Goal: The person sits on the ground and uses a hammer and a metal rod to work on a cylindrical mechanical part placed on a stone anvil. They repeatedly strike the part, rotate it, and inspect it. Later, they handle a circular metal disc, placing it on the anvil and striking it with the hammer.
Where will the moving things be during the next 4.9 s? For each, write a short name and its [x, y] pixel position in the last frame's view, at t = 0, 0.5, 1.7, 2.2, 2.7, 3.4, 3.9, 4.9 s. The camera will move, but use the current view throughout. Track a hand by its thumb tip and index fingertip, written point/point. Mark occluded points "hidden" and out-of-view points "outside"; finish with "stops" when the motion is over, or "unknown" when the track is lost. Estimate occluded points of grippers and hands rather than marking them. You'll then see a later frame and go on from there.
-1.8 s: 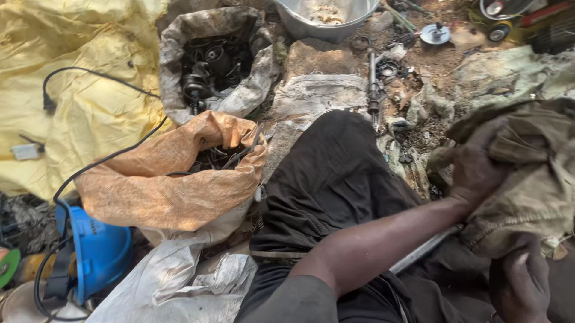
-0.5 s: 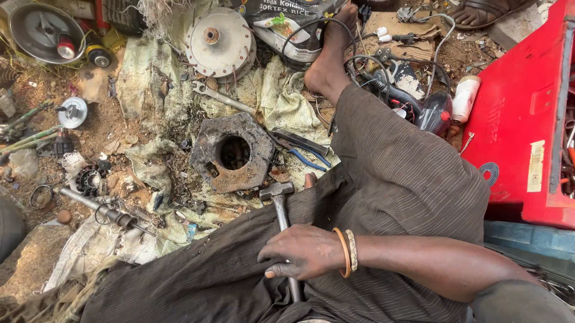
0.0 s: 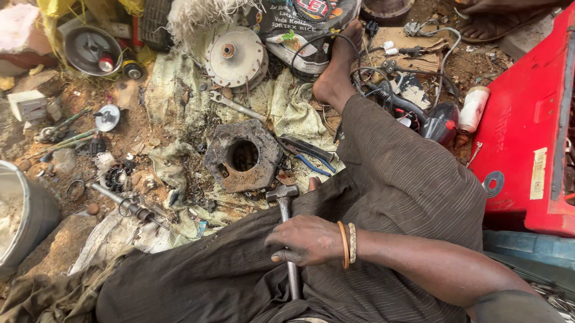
round silver metal disc part: [107, 118] [107, 118] [107, 118] [107, 118] [107, 118] [132, 119] [169, 137] [234, 184]
right hand: [275, 263]/[270, 247] [285, 247]/[289, 233] [304, 238]/[296, 221] [297, 209]/[293, 197] [170, 141]/[165, 130] [139, 118]/[141, 113] [210, 152]/[210, 141] [251, 184]/[241, 167]

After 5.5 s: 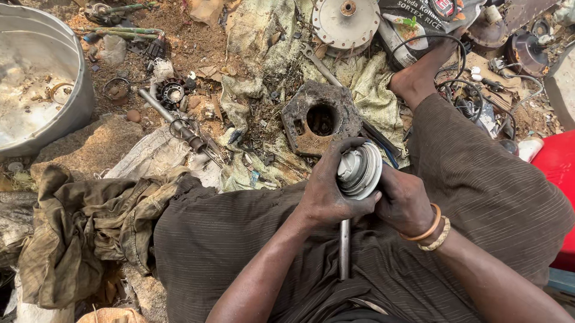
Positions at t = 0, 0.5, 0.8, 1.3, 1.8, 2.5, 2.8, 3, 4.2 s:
round silver metal disc part: [358, 170] [357, 169] [365, 175] [360, 166] [347, 163] [340, 169] [346, 166] [345, 167] [346, 174]
left hand: [374, 198]/[359, 140] [381, 203]/[346, 126] [386, 208]/[348, 128] [383, 192]/[352, 141] [350, 178]/[350, 143] [330, 153]/[336, 150] [355, 179]/[341, 145] [359, 179]/[343, 146] [355, 174]/[344, 151]
right hand: [373, 188]/[372, 168] [368, 187]/[364, 170] [386, 185]/[375, 197] [372, 185]/[366, 164] [365, 185]/[362, 200] [343, 178]/[357, 144] [350, 175]/[361, 144] [354, 172]/[359, 145] [353, 169]/[354, 150]

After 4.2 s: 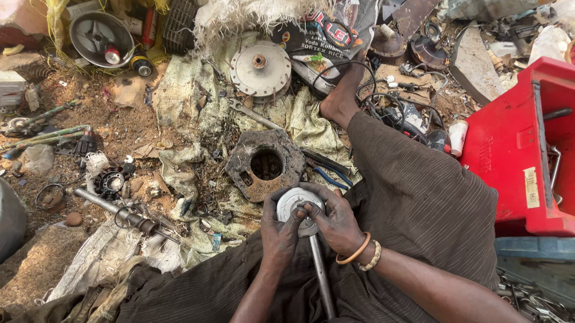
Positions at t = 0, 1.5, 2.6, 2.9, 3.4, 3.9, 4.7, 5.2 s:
steel-handled hammer: [317, 256] [317, 256] [317, 256] [317, 256] [314, 243] [314, 245] [343, 227] [323, 204]
round silver metal disc part: [300, 211] [287, 219] [264, 216] [257, 208] [261, 184] [270, 192] [282, 183] [286, 181]
left hand: [304, 212]/[291, 190] [272, 200]/[276, 186] [248, 203]/[257, 188] [241, 196]/[250, 181] [251, 182]/[250, 174] [262, 198]/[253, 184] [271, 187]/[265, 187] [270, 189]/[268, 185]
right hand: [302, 206]/[300, 186] [285, 258]/[283, 189] [275, 240]/[264, 197] [266, 232]/[259, 191] [308, 231]/[322, 206] [305, 248]/[314, 210] [332, 227]/[330, 215] [313, 210]/[312, 181]

